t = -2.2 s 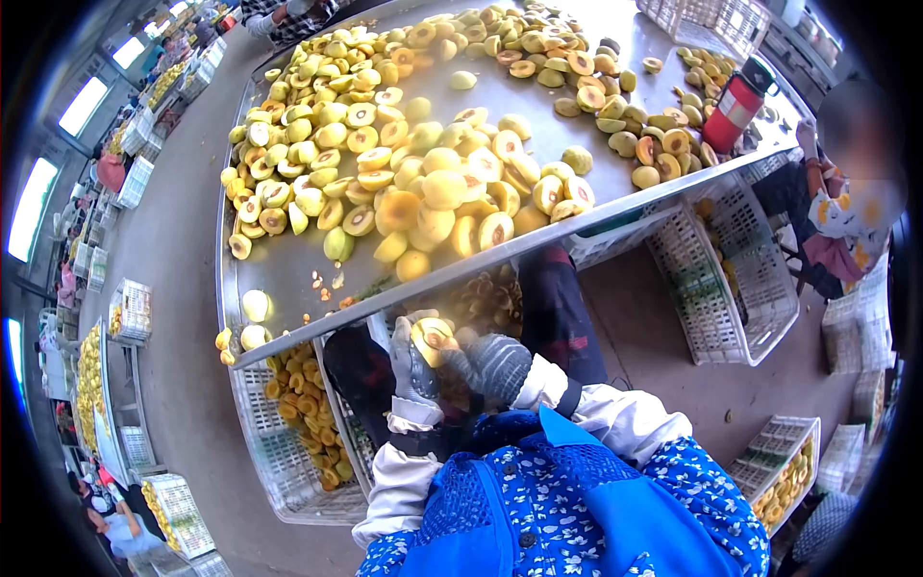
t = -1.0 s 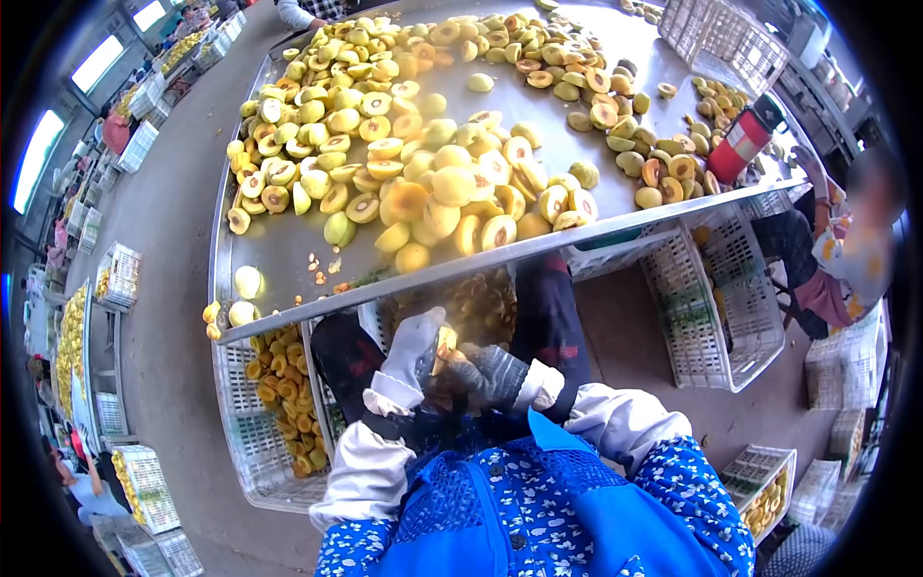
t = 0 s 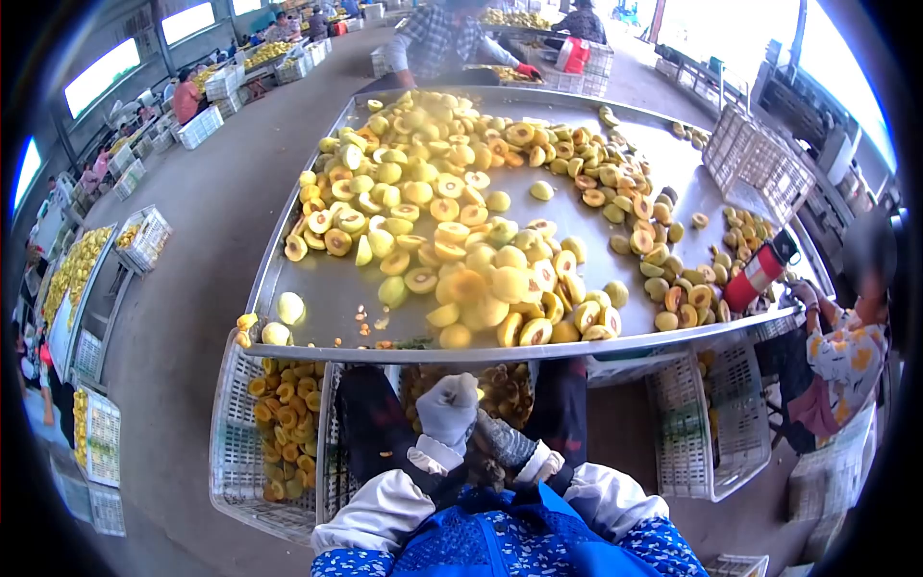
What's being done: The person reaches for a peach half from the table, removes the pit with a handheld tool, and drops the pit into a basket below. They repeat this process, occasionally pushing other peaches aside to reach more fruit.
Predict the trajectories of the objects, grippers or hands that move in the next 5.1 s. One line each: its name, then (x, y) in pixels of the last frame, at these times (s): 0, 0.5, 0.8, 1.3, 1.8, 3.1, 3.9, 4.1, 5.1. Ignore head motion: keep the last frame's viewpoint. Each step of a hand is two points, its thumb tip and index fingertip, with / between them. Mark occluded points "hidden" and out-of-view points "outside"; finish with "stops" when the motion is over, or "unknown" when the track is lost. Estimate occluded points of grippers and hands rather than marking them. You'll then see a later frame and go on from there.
yellow peach half: (470, 404) (472, 410) (473, 414) (330, 368) hidden hidden hidden hidden hidden
yellow peach half: (443, 314) (443, 314) (443, 314) (443, 314) (446, 313) (445, 406) (457, 407) (466, 416) (324, 372)
left hand: (469, 374)/(473, 386) (487, 395)/(491, 400) (446, 379)/(478, 402) (321, 342)/(311, 339) (454, 320)/(446, 303) (423, 385)/(446, 382) (439, 383)/(453, 384) (455, 393)/(465, 398) (343, 362)/(324, 349)
right hand: (471, 420)/(464, 443) (474, 427)/(461, 449) (474, 434)/(470, 456) (460, 426)/(462, 446) (467, 419)/(466, 426) (463, 418)/(455, 425) (473, 427)/(463, 450) (474, 446)/(462, 461) (478, 433)/(472, 433)

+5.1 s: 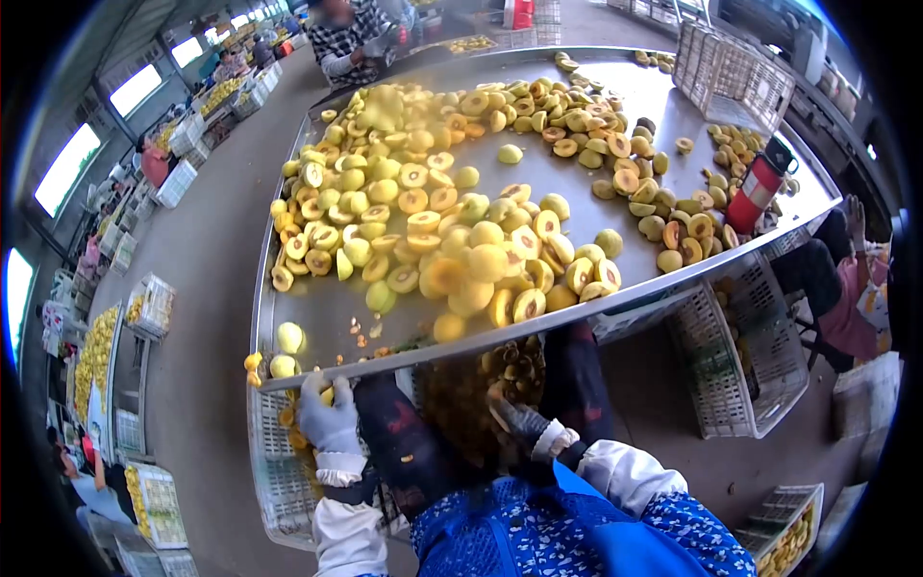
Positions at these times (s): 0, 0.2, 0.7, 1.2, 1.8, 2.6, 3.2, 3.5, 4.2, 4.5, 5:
pitting tool: (498, 408) (491, 404) (487, 399) (479, 396) (445, 398) (462, 431) (483, 411) (495, 414) (452, 382) (452, 390) (466, 401)
orange-yellow peach half: (443, 276) (443, 276) (442, 284) (399, 355) (430, 379) (424, 382) hidden hidden hidden hidden hidden
yellow peach half: (448, 327) (448, 327) (448, 327) (448, 327) (448, 327) (448, 327) (450, 321) (405, 325) (437, 370) (441, 380) (453, 388)
left hand: (339, 381)/(319, 373) (386, 324)/(361, 291) (445, 291)/(438, 269) (363, 347)/(406, 335) (395, 362)/(428, 359) (388, 356)/(426, 364) (466, 330)/(434, 306) (406, 308)/(409, 310) (403, 359)/(429, 354) (404, 373)/(433, 366) (410, 364)/(453, 368)
right hand: (490, 421)/(486, 420) (494, 399)/(492, 427) (486, 398)/(481, 411) (473, 400)/(469, 392) (442, 410)/(450, 397) (471, 420)/(473, 440) (487, 422)/(484, 415) (492, 411)/(489, 407) (462, 408)/(451, 382) (459, 415)/(451, 395) (475, 404)/(463, 424)

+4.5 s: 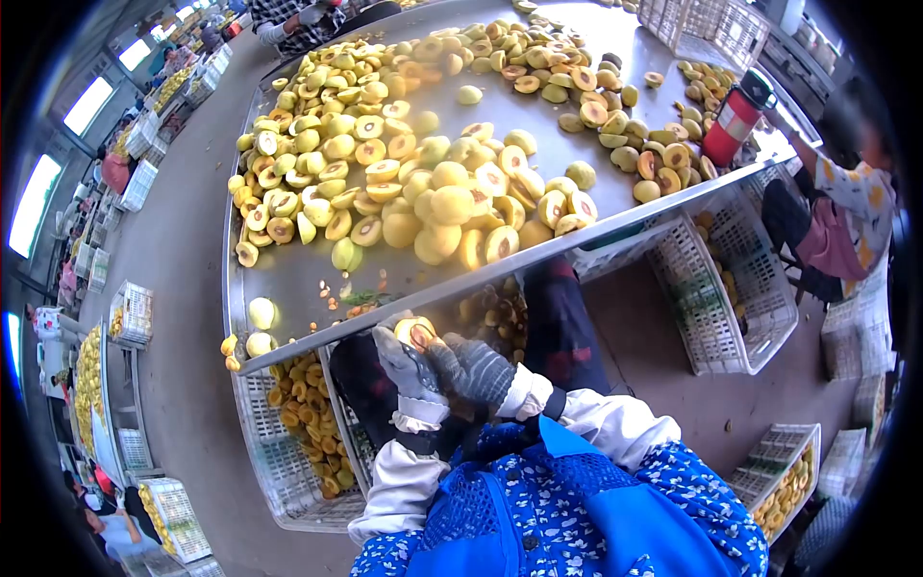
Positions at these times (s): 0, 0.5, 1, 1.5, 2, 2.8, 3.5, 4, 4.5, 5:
pitting tool: (428, 342) (444, 353) (465, 376) (485, 367) (471, 352) (422, 334) (435, 346) (446, 364) (459, 383) (473, 354)
yellow peach half: (415, 333) (430, 340) (449, 349) (306, 362) hidden hidden hidden hidden hidden hidden
yellow peach half: (401, 229) (401, 229) (401, 229) (401, 229) (400, 222) (405, 324) (421, 330) (450, 350) (438, 348) (419, 334)
left hand: (376, 330)/(405, 319) (381, 320)/(426, 318) (400, 317)/(454, 333) (313, 346)/(296, 340) (403, 250)/(400, 210) (366, 309)/(396, 297) (383, 329)/(405, 316) (433, 324)/(452, 337) (396, 317)/(443, 322) (403, 334)/(415, 325)
right hand: (439, 368)/(429, 347) (454, 355)/(445, 378) (463, 358)/(463, 391) (476, 361)/(479, 380) (472, 352)/(468, 365) (436, 352)/(435, 346) (448, 371)/(439, 354) (460, 361)/(483, 392) (462, 372)/(466, 403) (469, 355)/(475, 356)

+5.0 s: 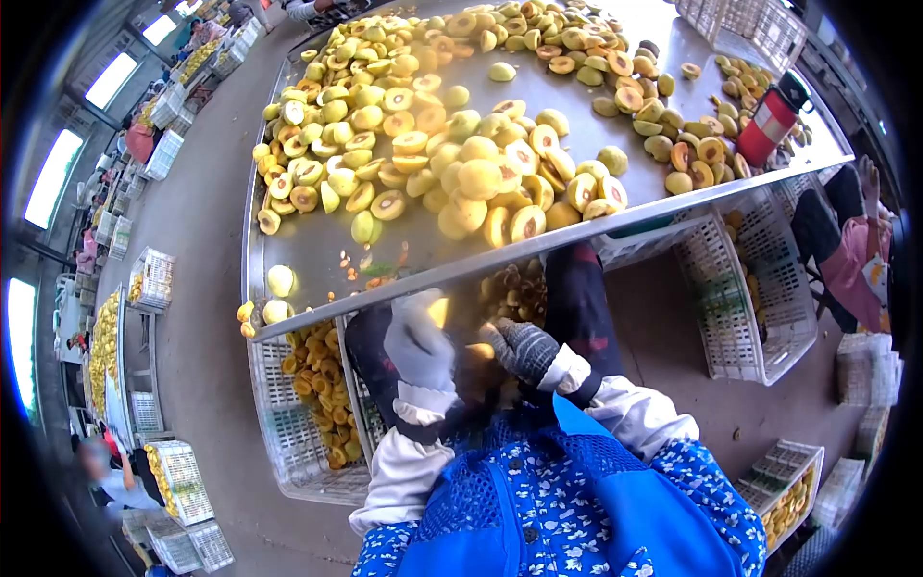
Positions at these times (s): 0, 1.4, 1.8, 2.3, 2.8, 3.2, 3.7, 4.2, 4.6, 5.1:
pitting tool: (490, 335) (434, 304) (439, 307) (459, 321) (460, 322) (466, 329) (476, 339) (484, 352) (490, 361) (465, 362)
greenish peach half: (366, 228) (409, 290) (426, 299) (445, 309) (449, 307) (458, 310) (459, 316) (488, 328) (486, 332) (451, 333)
left hand: (420, 309)/(432, 300) (370, 281)/(405, 268) (398, 291)/(420, 281) (415, 296)/(439, 292) (420, 299)/(439, 292) (429, 295)/(451, 292) (434, 283)/(460, 286) (474, 303)/(484, 308) (479, 304)/(494, 316) (429, 302)/(452, 305)
right hand: (486, 335)/(492, 337) (447, 320)/(449, 315) (449, 325)/(444, 318) (471, 319)/(471, 356) (471, 325)/(464, 351) (476, 323)/(474, 359) (478, 325)/(477, 358) (490, 346)/(506, 381) (485, 339)/(481, 367) (467, 371)/(462, 381)

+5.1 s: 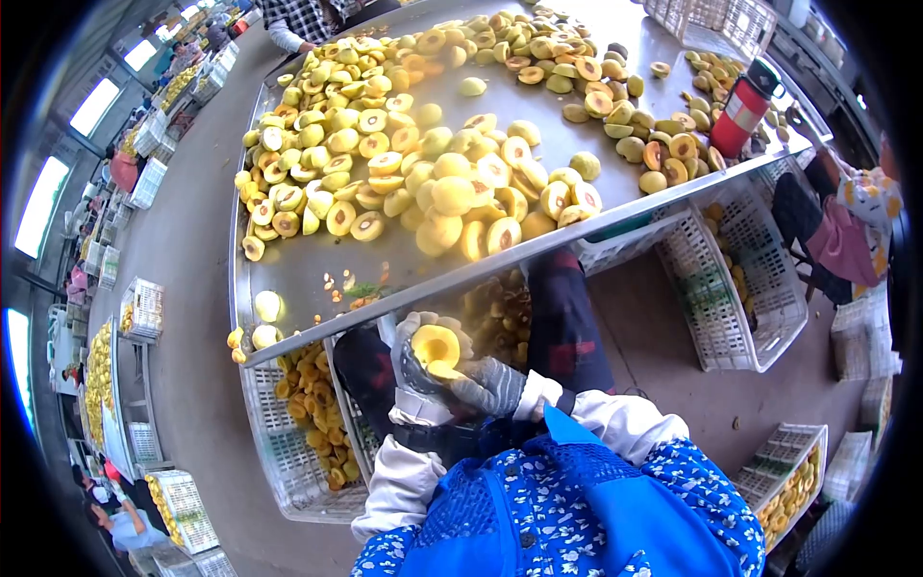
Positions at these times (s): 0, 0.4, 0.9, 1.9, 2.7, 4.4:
pitting tool: (448, 375) (472, 354) (468, 356) (422, 318) (441, 335) (469, 362)
greenish peach half: (434, 348) (279, 344) hidden hidden hidden hidden
yellow peach half: (368, 225) (368, 225) (373, 227) (413, 311) (428, 326) hidden
left hand: (410, 319)/(432, 320) (288, 326)/(276, 326) (387, 235)/(373, 220) (382, 299)/(400, 285) (387, 307)/(421, 308) (282, 394)/(287, 401)
right hand: (451, 384)/(447, 394) (472, 370)/(469, 362) (475, 361)/(467, 351) (431, 342)/(427, 325) (446, 339)/(442, 357) (466, 366)/(488, 343)

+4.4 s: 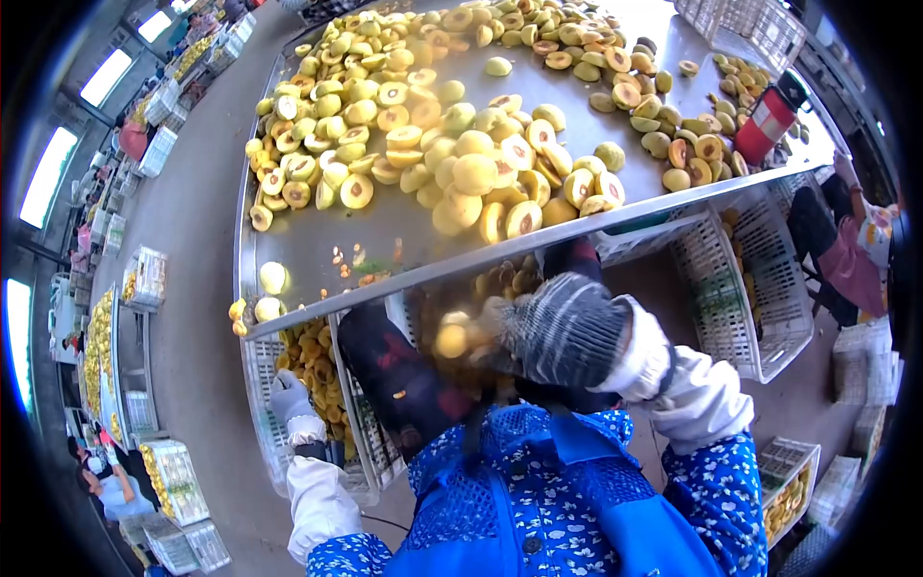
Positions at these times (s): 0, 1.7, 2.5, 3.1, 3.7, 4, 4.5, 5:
pitting tool: (487, 351) (465, 332) (491, 331) (432, 304) (443, 316) (450, 322) (447, 317) (454, 325)
yellow peach half: (356, 190) (356, 190) (372, 191) (384, 282) (423, 299) (436, 307) (434, 305) (443, 310)
left hand: (282, 370)/(287, 377) (302, 410)/(290, 410) (386, 196)/(369, 188) (379, 288)/(381, 264) (371, 283)/(416, 275) (384, 289)/(425, 285) (395, 293)/(419, 284) (394, 293)/(431, 286)
right hand: (485, 354)/(508, 331) (459, 340)/(476, 328) (487, 337)/(491, 333) (433, 319)/(450, 300) (444, 326)/(457, 316) (452, 333)/(466, 330) (451, 337)/(457, 328) (453, 345)/(445, 333)

